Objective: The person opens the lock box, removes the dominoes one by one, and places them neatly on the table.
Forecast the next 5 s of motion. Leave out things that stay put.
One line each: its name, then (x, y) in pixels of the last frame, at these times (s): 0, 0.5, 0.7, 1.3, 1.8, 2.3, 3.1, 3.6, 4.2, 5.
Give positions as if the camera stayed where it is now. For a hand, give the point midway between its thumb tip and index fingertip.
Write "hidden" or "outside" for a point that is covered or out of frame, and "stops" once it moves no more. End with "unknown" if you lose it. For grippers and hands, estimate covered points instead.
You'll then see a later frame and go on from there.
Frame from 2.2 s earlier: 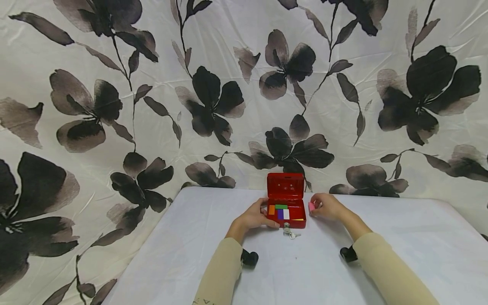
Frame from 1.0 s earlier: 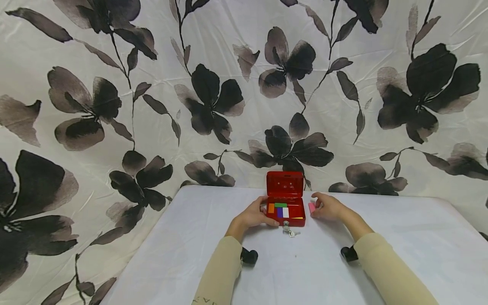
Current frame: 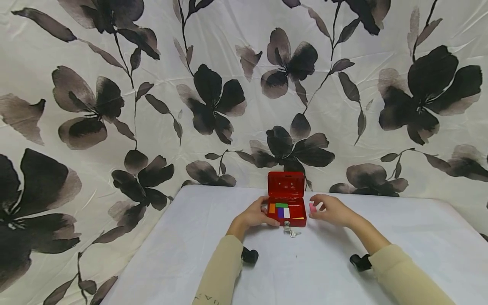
yellow domino: (299, 219) (299, 219) (299, 219) (296, 218) (294, 218) (294, 212) (293, 213) (293, 212) (294, 206) (300, 202)
right hand: (301, 208) (288, 206) (285, 207) (287, 213) (288, 214) (285, 213) (285, 213) (285, 213) (285, 208) (291, 204)

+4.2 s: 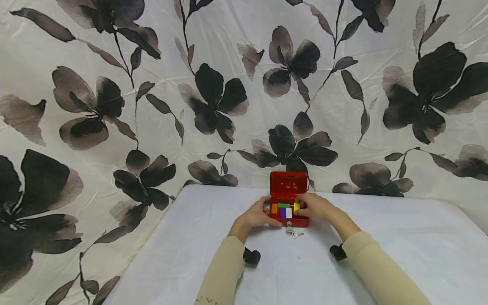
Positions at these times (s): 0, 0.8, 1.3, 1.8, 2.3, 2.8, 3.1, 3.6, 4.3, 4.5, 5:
yellow domino: (297, 207) (302, 202) (315, 202) (324, 206) stops
right hand: (287, 208) (293, 204) (305, 204) (315, 207) (316, 209) (314, 209) (313, 209) (313, 209) (316, 207) (316, 207) (305, 205)

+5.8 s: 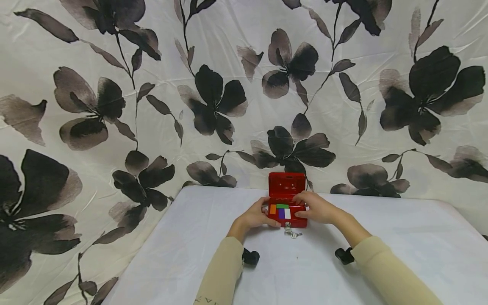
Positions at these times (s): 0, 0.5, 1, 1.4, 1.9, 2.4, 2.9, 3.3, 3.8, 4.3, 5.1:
white domino: (287, 213) (287, 213) (287, 213) (287, 214) (287, 213) (287, 212) (287, 211) (288, 207) (295, 207) (306, 209) (326, 209)
right hand: (286, 207) (282, 209) (280, 213) (280, 214) (279, 214) (279, 214) (279, 213) (280, 209) (286, 209) (297, 210) (316, 211)

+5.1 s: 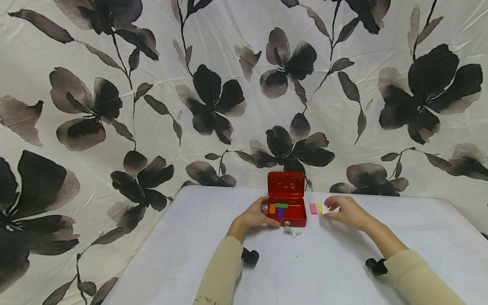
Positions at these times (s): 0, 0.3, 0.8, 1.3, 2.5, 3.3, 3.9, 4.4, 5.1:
right hand: (315, 210) (320, 211) (323, 210) (322, 209) (320, 209) (323, 208) (315, 207) (296, 206) (279, 209)

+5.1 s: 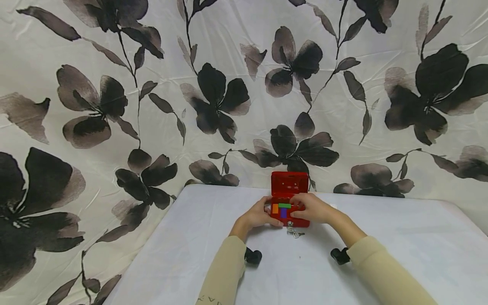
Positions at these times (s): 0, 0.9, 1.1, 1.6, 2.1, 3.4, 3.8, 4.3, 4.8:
purple domino: (284, 213) (283, 212) (284, 212) (284, 212) (283, 210) (285, 210) (284, 208) (284, 205) (291, 200)

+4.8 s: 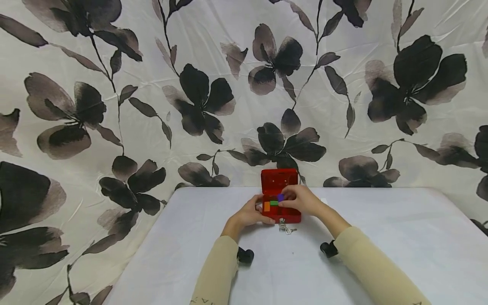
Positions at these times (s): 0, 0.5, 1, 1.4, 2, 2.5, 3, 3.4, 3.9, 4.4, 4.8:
purple domino: (281, 197) (301, 196) (318, 195) (330, 197) (334, 199) stops
right hand: (273, 199) (291, 199) (309, 198) (319, 198) (324, 201) (323, 202) (323, 201) (324, 200) (327, 201) (318, 197) (308, 198)

